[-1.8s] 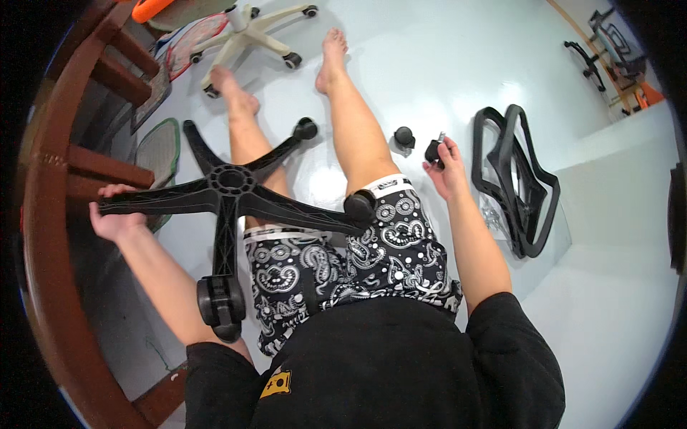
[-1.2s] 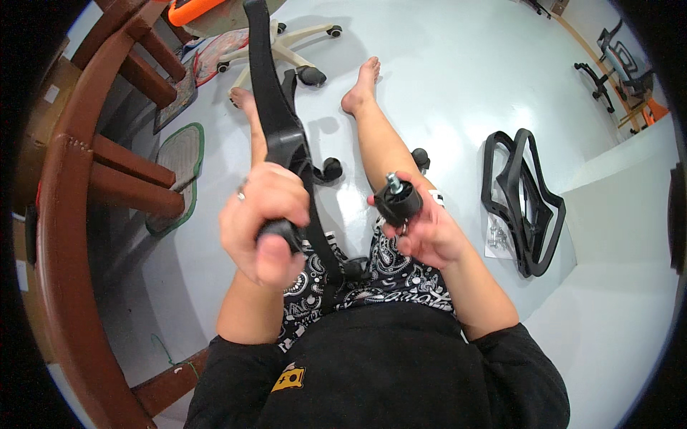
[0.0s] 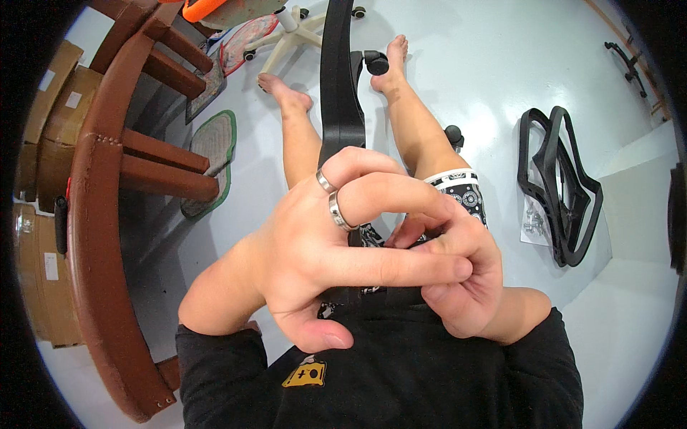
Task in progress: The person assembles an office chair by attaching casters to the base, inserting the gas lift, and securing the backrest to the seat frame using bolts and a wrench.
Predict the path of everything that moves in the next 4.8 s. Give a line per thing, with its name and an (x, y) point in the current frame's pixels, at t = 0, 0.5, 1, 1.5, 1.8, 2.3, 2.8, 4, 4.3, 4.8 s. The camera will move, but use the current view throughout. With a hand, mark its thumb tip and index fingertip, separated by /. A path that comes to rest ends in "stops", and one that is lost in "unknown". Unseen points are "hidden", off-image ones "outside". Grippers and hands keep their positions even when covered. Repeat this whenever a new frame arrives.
black five-star chair base: (343, 134) (338, 147) (328, 144) (331, 146) (330, 142) (324, 144) (330, 143) (330, 129) (334, 130) (343, 163)
black caster wheel: hidden (420, 285) (430, 264) (441, 288) (421, 276) (425, 259) (434, 233) (412, 252) (411, 265) (392, 310)
left hand: (340, 368)/(428, 262) (309, 339)/(390, 236) (361, 260)/(381, 223) (371, 265)/(377, 241) (379, 256)/(379, 234) (389, 257)/(387, 234) (396, 268)/(409, 210) (345, 386)/(446, 195) (383, 356)/(427, 217) (387, 353)/(410, 274)
right hand: (404, 286)/(413, 263) (409, 317)/(383, 232) (453, 212)/(388, 209) (478, 216)/(383, 229) (404, 345)/(421, 246) (419, 274)/(406, 214) (425, 249)/(404, 199) (453, 218)/(462, 138) (455, 224)/(471, 145) (443, 274)/(443, 239)

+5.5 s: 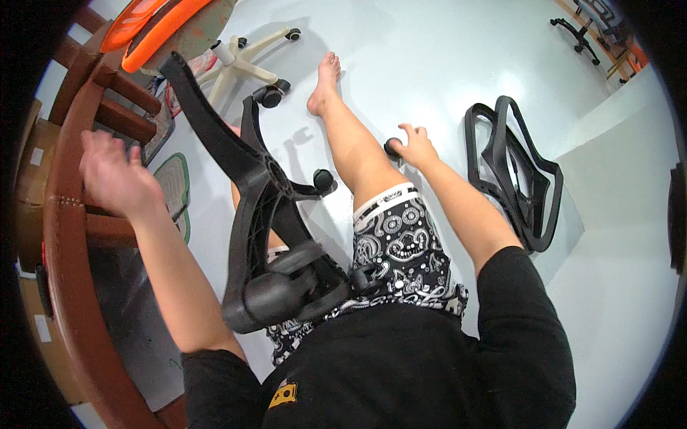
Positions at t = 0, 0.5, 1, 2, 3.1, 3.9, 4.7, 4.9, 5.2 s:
black five-star chair base: (268, 182) (251, 169) (270, 173) (261, 190) (257, 188) (251, 173) (268, 187) (265, 195) (267, 210)
black caster wheel: (288, 284) (248, 34) (281, 17) hidden (238, 35) (243, 32) (270, 31) (224, 45) (222, 53)
black caster wheel: (394, 149) (414, 131) (327, 178) (325, 269) (348, 260) (345, 287) (336, 282) (339, 287) (372, 271)
left hand: (87, 164)/(103, 125) (79, 123)/(123, 102) (330, 287)/(281, 272) (302, 274)/(238, 270) (303, 274)/(247, 259) (265, 416)/(334, 266) outside/(380, 312) outside/(395, 307) (315, 427)/(372, 306)
right hand: (393, 145)/(402, 128) (408, 136)/(423, 125) (355, 171)/(358, 165) (323, 286)/(299, 230) (327, 286)/(313, 254) (301, 304)/(293, 271) (359, 283)/(386, 217) (346, 284)/(379, 210) (339, 316)/(361, 250)

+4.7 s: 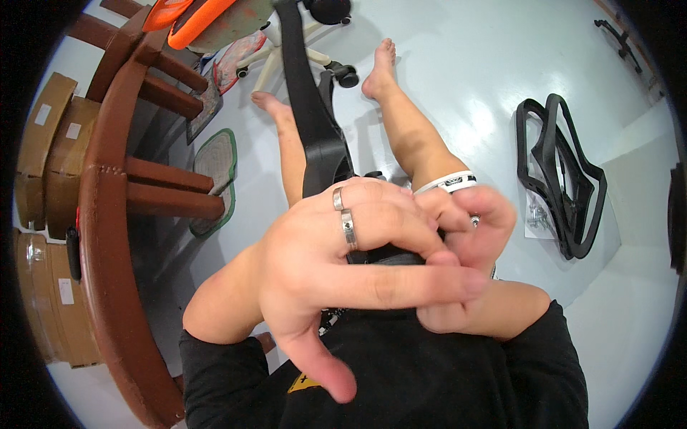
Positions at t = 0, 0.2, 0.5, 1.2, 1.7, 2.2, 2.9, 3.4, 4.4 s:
black five-star chair base: (327, 159) (328, 166) (330, 183) (385, 196) (313, 163) (407, 64) (431, 50) (451, 40) (402, 100)
black caster wheel: (330, 10) (287, 20) (287, 33) (384, 41) outside (491, 32) (511, 59) (529, 71) (492, 114)
black caster wheel: (392, 257) (393, 264) (428, 250) (405, 283) (373, 200) (486, 121) (479, 151) (475, 143) (452, 200)
left hand: (335, 414)/(442, 286) (354, 411)/(459, 281) (358, 404)/(439, 277) (376, 388)/(439, 246) (231, 236)/(317, 122) (491, 97)/(481, 88) (484, 146)/(482, 135) (389, 81)/(399, 60) (339, 138)/(327, 106)
right hand: (420, 258)/(453, 193) (406, 259)/(446, 185) (394, 291)/(426, 224) (453, 300)/(427, 206) (356, 257)/(357, 222) (385, 200)/(392, 180) (476, 180)/(473, 174) (478, 177)/(475, 173) (466, 216)/(471, 209)

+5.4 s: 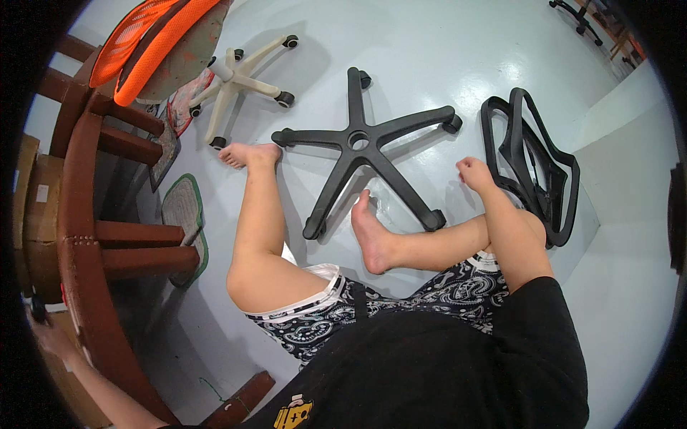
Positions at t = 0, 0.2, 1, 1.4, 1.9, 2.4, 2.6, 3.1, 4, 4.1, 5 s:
black gas lift cylinder: (58, 281) (60, 240) (376, 114) (396, 133) (376, 185) (479, 149) (529, 143) (537, 173) (515, 142) (506, 144) (396, 147)
right hand: (450, 163)/(453, 164) (424, 153)/(408, 154) (350, 143)/(363, 117) (370, 140)/(386, 126) (378, 238)/(360, 195) (450, 142)/(475, 128) (506, 129)/(532, 121) (529, 158)/(540, 150) (495, 123)/(504, 110) (479, 122)/(492, 106) (327, 159)/(344, 112)

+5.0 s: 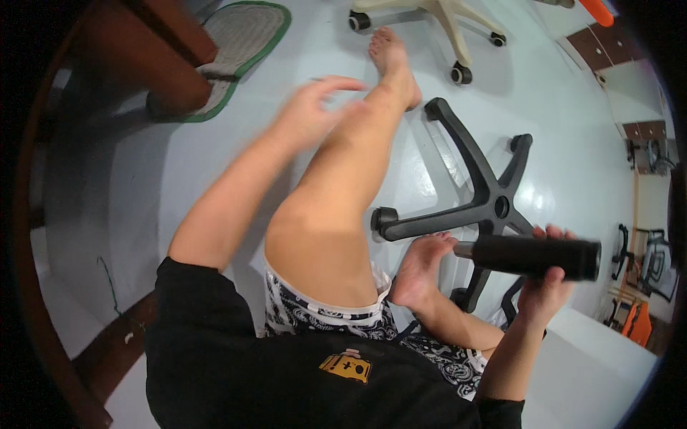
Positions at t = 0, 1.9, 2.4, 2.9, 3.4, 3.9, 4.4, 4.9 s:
black gas lift cylinder: (528, 256) (226, 36) (212, 30) (356, 194) (387, 268) (399, 316) (386, 321) (394, 280)
left hand: (347, 106)/(342, 96) (229, 1)/(195, 4) (207, 4)/(196, 11) (310, 87)/(357, 113) (391, 177)/(411, 199) (367, 217)/(385, 241) (360, 237)/(382, 260) (386, 213)/(399, 228)
right hand: (559, 277)/(563, 230) (495, 253)/(485, 247) (493, 268)/(484, 261) (453, 313)/(468, 289) (453, 367)/(469, 338) (414, 385)/(424, 365) (398, 375)/(403, 363) (432, 359)/(445, 330)

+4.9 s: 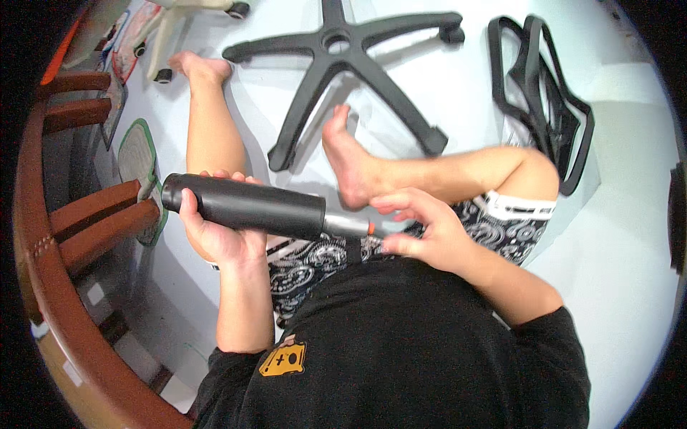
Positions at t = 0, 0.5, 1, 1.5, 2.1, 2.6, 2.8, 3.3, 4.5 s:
black five-star chair base: (337, 42) (337, 42) (345, 48) (346, 45) (351, 45) stops
black caster wheel: (434, 140) (434, 140) (444, 145) (447, 146) (450, 147) (443, 144) (444, 143) (447, 144) (451, 140)
black gas lift cylinder: (263, 209) (454, 59) (367, 4) (359, 10) (365, 10) hidden outside (360, 10) (353, 8)
left hand: (180, 193)/(214, 181) (363, 64)/(389, 68) (332, 100)/(316, 100) (332, 100)/(321, 98) (342, 105)/(327, 101) (332, 98)/(321, 103) (334, 97)/(324, 102) (338, 103)/(327, 103) (335, 103)/(327, 98)
right hand: (382, 248)/(376, 206) (497, 64)/(502, 27) (338, 12)/outside (334, 24)/(351, 3) (338, 22)/outside unknown

